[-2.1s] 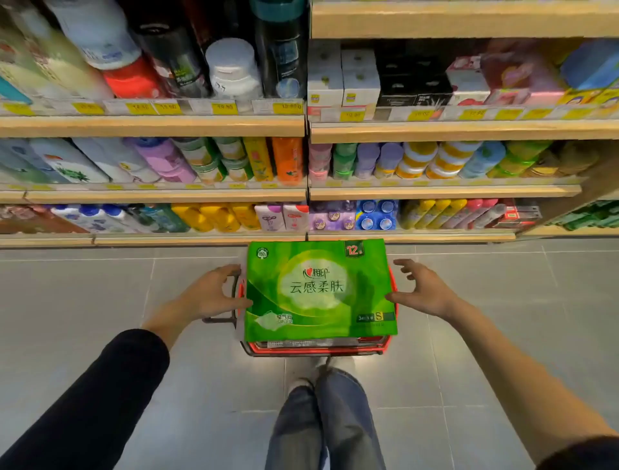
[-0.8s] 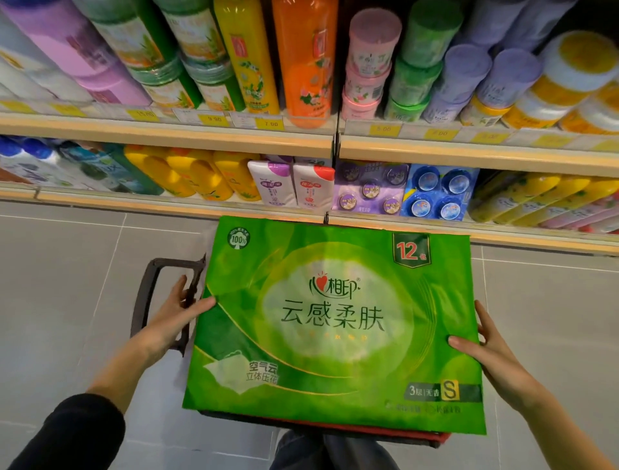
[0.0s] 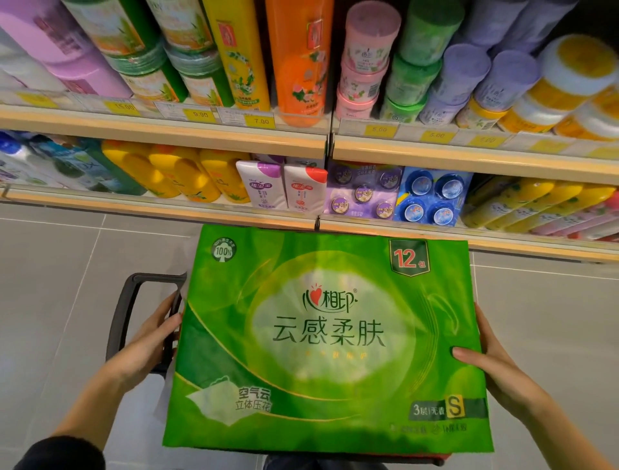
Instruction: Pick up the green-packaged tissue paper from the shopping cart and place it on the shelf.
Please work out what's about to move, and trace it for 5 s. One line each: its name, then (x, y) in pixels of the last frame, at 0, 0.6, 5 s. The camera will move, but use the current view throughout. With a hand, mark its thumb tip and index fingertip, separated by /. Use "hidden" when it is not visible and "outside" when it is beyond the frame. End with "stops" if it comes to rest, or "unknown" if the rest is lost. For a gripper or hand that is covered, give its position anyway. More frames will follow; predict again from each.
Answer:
green tissue pack: (331, 335) (293, 345) hidden
red shopping basket: (324, 455) outside hidden
left hand: (180, 321)/(193, 287) outside/(22, 281) unknown
right hand: (450, 361)/(460, 301) (599, 401)/(522, 256) unknown

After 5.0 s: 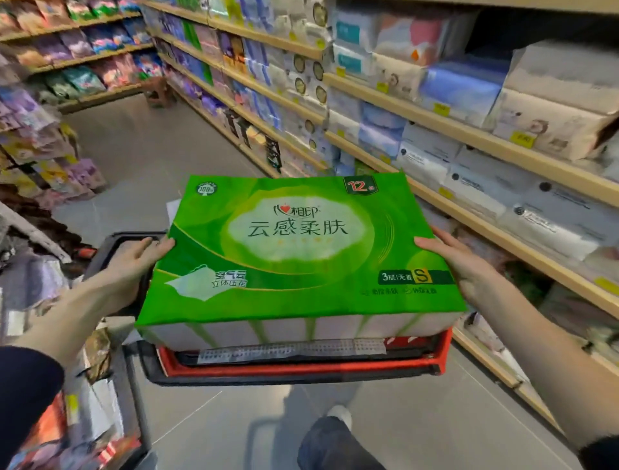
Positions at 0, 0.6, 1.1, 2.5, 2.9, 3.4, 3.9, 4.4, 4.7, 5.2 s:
green tissue pack: (302, 252) (338, 211) (349, 228) (374, 261) (375, 254) (376, 252) (381, 206) (414, 42) outside hidden
red shopping basket: (300, 366) (302, 282) (310, 277) (344, 293) (346, 289) (346, 289) (346, 289) (346, 289) hidden hidden
left hand: (173, 240)/(172, 230) (267, 184)/(266, 180) (308, 192)/(311, 195) (345, 227)/(343, 226) (350, 241)/(350, 223) (346, 243)/(355, 225) (346, 200)/(355, 176) (358, 72)/(360, 7) outside outside
right hand: (420, 247)/(419, 223) (413, 220)/(438, 233) (404, 246)/(427, 273) (413, 284)/(418, 293) (397, 285)/(426, 283) (396, 279)/(418, 275) (405, 239)/(437, 232) (461, 100)/(529, 43) outside unknown

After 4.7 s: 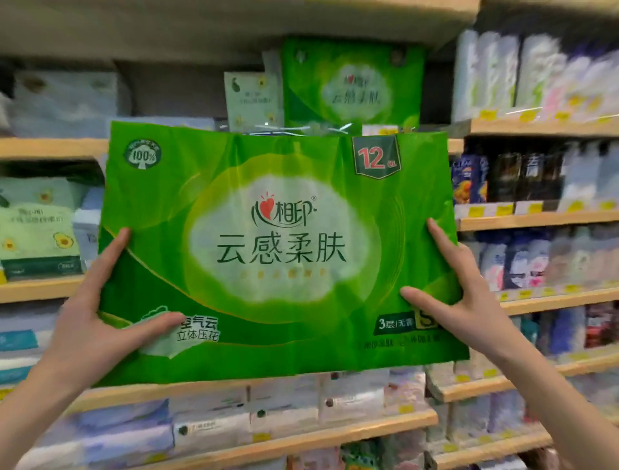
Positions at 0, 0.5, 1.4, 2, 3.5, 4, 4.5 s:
green tissue pack: (280, 252) (502, 99) (427, 31) (393, 58) (380, 80) (372, 90) (373, 91)
left hand: (192, 333)/(140, 229) (352, 205)/(327, 105) (354, 76)/outside (333, 89)/(308, 30) (354, 87)/(341, 27) (347, 90)/(337, 42) (346, 90)/(333, 47)
right hand: (406, 284)/(430, 216) (562, 170)/(584, 84) (471, 77)/(514, 5) (424, 91)/(461, 38) (400, 92)/(429, 34) (392, 100)/(404, 53) (392, 100)/(402, 55)

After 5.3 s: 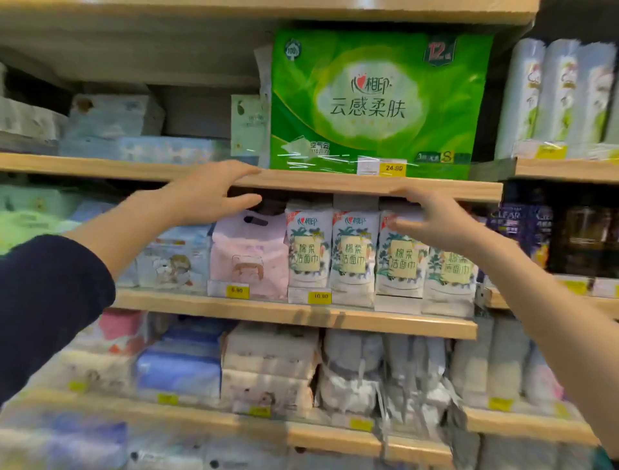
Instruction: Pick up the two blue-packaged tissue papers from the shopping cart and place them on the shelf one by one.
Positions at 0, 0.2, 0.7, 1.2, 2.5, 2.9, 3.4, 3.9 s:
left hand: (260, 196)/(264, 166) (234, 292)/(231, 248) outside outside outside outside outside outside
right hand: (385, 223)/(385, 191) (376, 329)/(373, 281) outside outside outside outside outside outside

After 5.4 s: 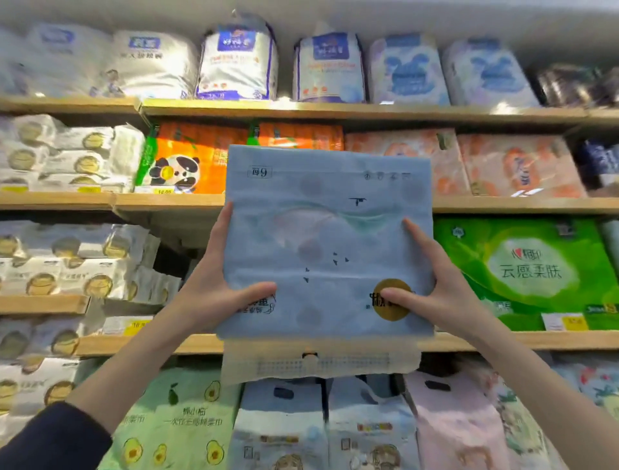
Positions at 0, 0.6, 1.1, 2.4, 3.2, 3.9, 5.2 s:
light blue tissue pack: (327, 247) (325, 252) (321, 279) (331, 282) stops
left hand: (275, 288)/(236, 198) (294, 280)/(263, 222) (294, 304)/(270, 250) (278, 357)/(277, 326) outside unknown
right hand: (387, 291)/(403, 215) (353, 283)/(372, 233) (347, 305)/(357, 256) (347, 366)/(344, 332) outside unknown

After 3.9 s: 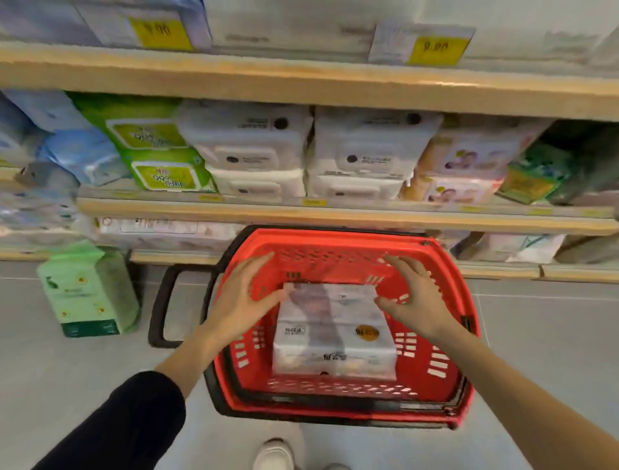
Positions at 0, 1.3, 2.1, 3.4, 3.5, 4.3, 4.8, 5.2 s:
left hand: (288, 290)/(276, 251) (316, 320)/(296, 287) unknown
right hand: (375, 298)/(380, 253) (372, 329)/(379, 293) unknown

